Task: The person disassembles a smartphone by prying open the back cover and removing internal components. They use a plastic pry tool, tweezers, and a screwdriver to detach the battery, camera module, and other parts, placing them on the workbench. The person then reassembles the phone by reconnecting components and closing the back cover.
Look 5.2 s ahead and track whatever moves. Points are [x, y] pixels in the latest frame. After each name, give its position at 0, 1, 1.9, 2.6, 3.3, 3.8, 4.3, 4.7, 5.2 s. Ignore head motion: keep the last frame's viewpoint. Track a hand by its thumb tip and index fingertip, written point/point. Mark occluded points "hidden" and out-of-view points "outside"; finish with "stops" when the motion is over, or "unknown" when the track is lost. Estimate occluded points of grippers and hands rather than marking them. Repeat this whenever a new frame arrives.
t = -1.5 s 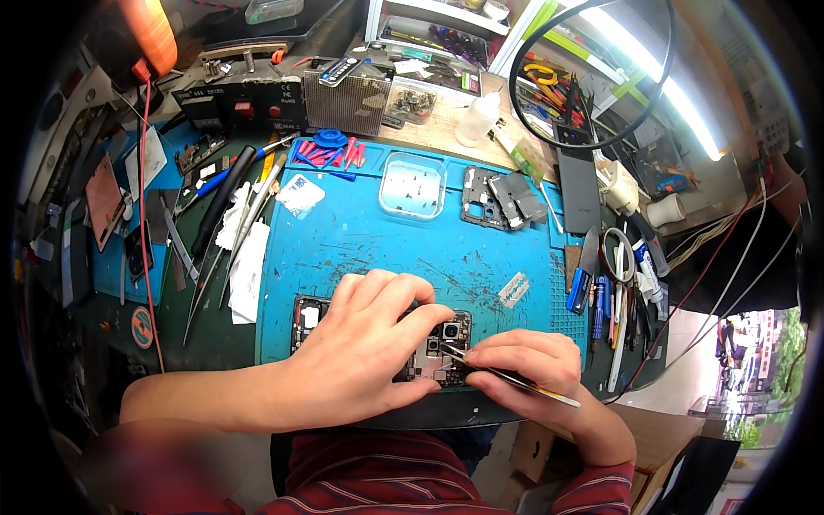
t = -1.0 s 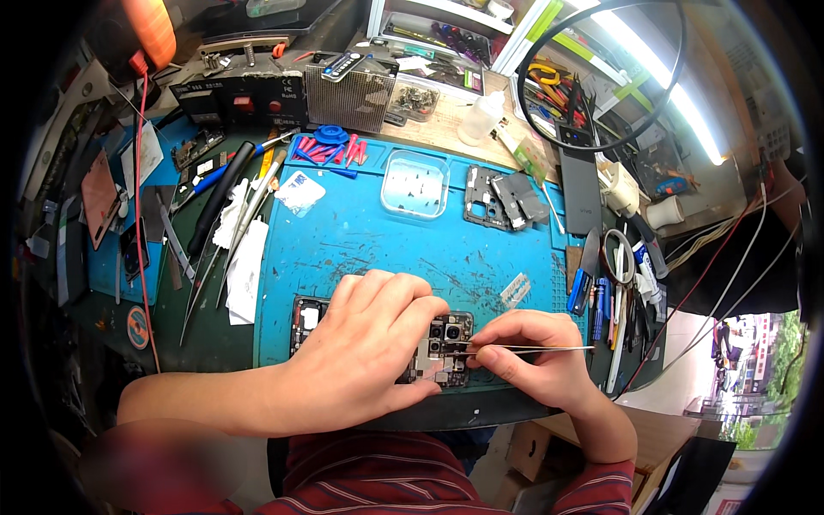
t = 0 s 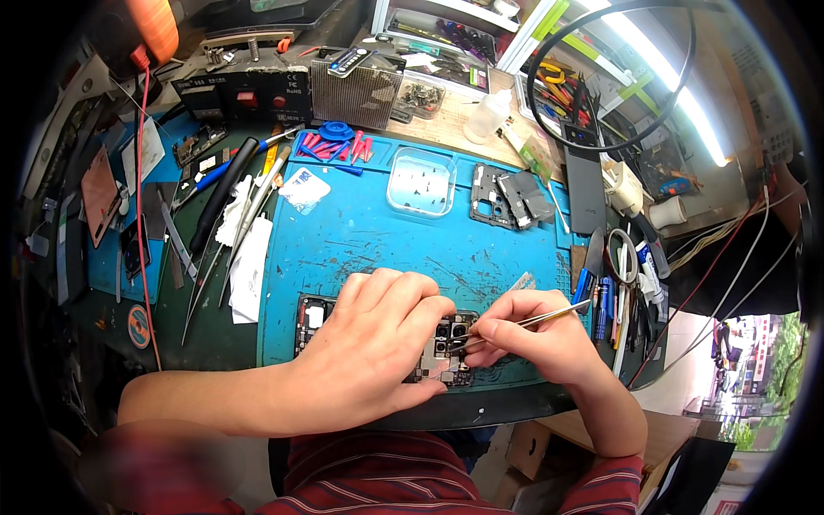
metal tweezers with yellow band: [523, 323] [517, 365] [495, 389] [553, 330] [536, 349] [526, 363] [535, 333] [499, 293] [500, 292]
left hand: [429, 385]/[453, 312] [432, 380]/[447, 309] [429, 381]/[448, 312] [428, 383]/[447, 311] [431, 377]/[443, 308] [428, 383]/[447, 310] [426, 382]/[454, 311] [415, 383]/[463, 291] [408, 388]/[458, 293]
right hand: [479, 325]/[472, 333] [473, 359]/[474, 342] [463, 371]/[468, 356] [516, 324]/[507, 321] [492, 341]/[498, 322] [486, 354]/[490, 330] [503, 315]/[494, 301] [474, 317]/[476, 308] [475, 314]/[473, 312]

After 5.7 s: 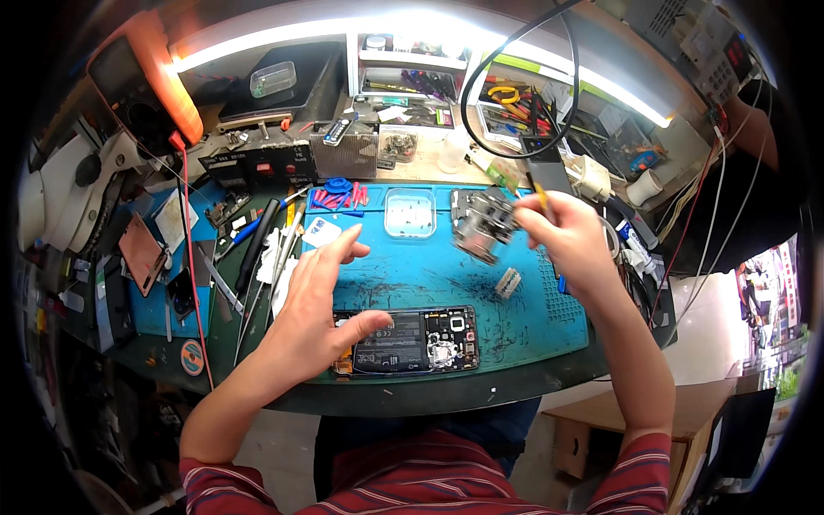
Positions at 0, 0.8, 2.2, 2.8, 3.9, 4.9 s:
opened black smartphone: [403, 341] [403, 341] [417, 340] [416, 337] [411, 335] [435, 310]
metal tweezers with yellow band: [543, 201] [455, 171] [533, 298] [533, 299] [535, 303] [579, 314]
phone motherboard with cameras: [485, 227] [415, 202] stops
left hand: [384, 327]/[358, 229] [383, 326]/[342, 230] [377, 382]/[432, 353] [372, 375]/[429, 350] [379, 371]/[394, 299] [431, 331]/[432, 296]
right hand: [515, 215]/[512, 212] [433, 176]/[437, 176] [545, 312]/[541, 294] [545, 314]/[543, 296] [543, 314]/[543, 298] [497, 334]/[511, 308]

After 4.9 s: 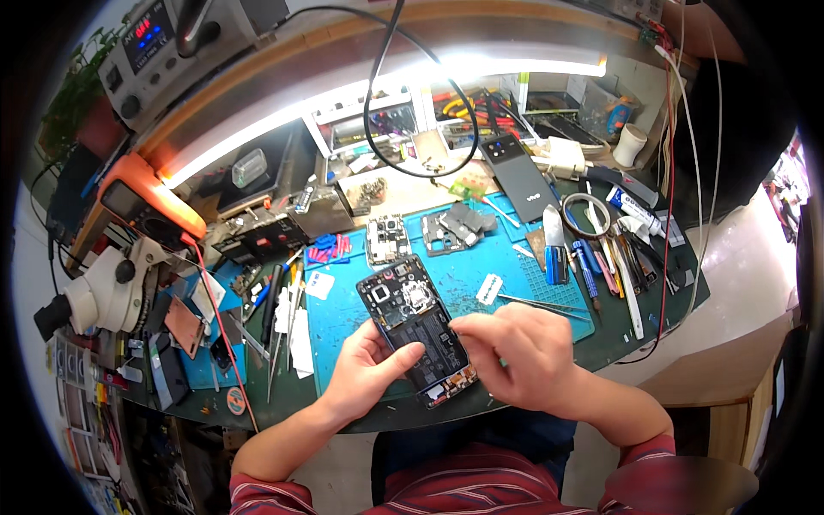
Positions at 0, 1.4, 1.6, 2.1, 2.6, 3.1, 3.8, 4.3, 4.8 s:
opened black smartphone: [417, 331] [425, 333] [425, 333] [387, 372] [353, 372] [408, 337] [390, 292] [380, 296] [355, 291]
blue-handled metal pry blade: [555, 246] [555, 246] [555, 246] [555, 246] [555, 246] [555, 246] [555, 251] [564, 218] [473, 242]
left hand: [418, 349]/[418, 319] [428, 352]/[432, 323] [427, 353]/[431, 323] [367, 403]/[398, 327] [322, 376]/[364, 326] [370, 359]/[364, 320] [394, 315]/[391, 279] [389, 313]/[382, 264] [363, 308]/[352, 263]
right hand: [463, 342]/[458, 317] [549, 307]/[541, 290] [543, 307]/[536, 284] [424, 386]/[408, 360] [550, 310]/[546, 294] [455, 372]/[444, 337] [558, 253]/[550, 232] [550, 225]/[546, 216] [425, 262]/[421, 261]

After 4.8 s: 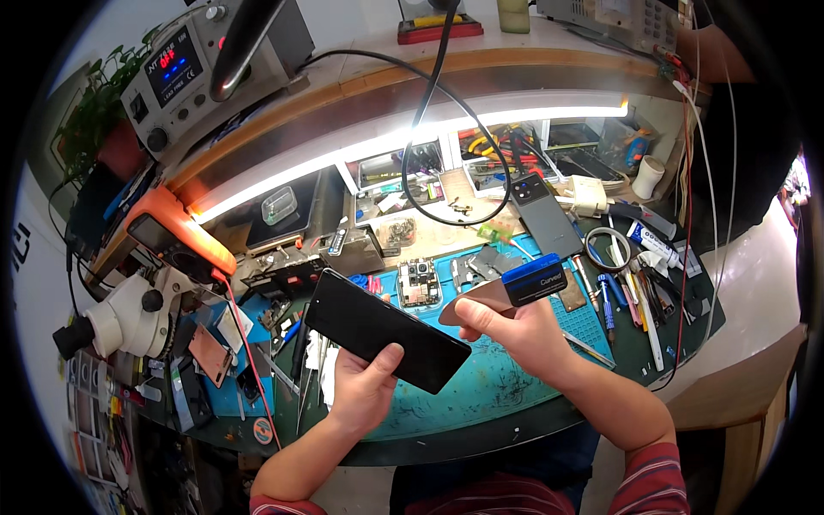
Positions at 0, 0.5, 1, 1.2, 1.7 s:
blue-handled metal pry blade: [505, 291] [500, 316] [498, 330] [495, 334] [492, 339]
right hand: [458, 308]/[453, 306] [453, 332]/[445, 320] [450, 337]/[445, 323] stops

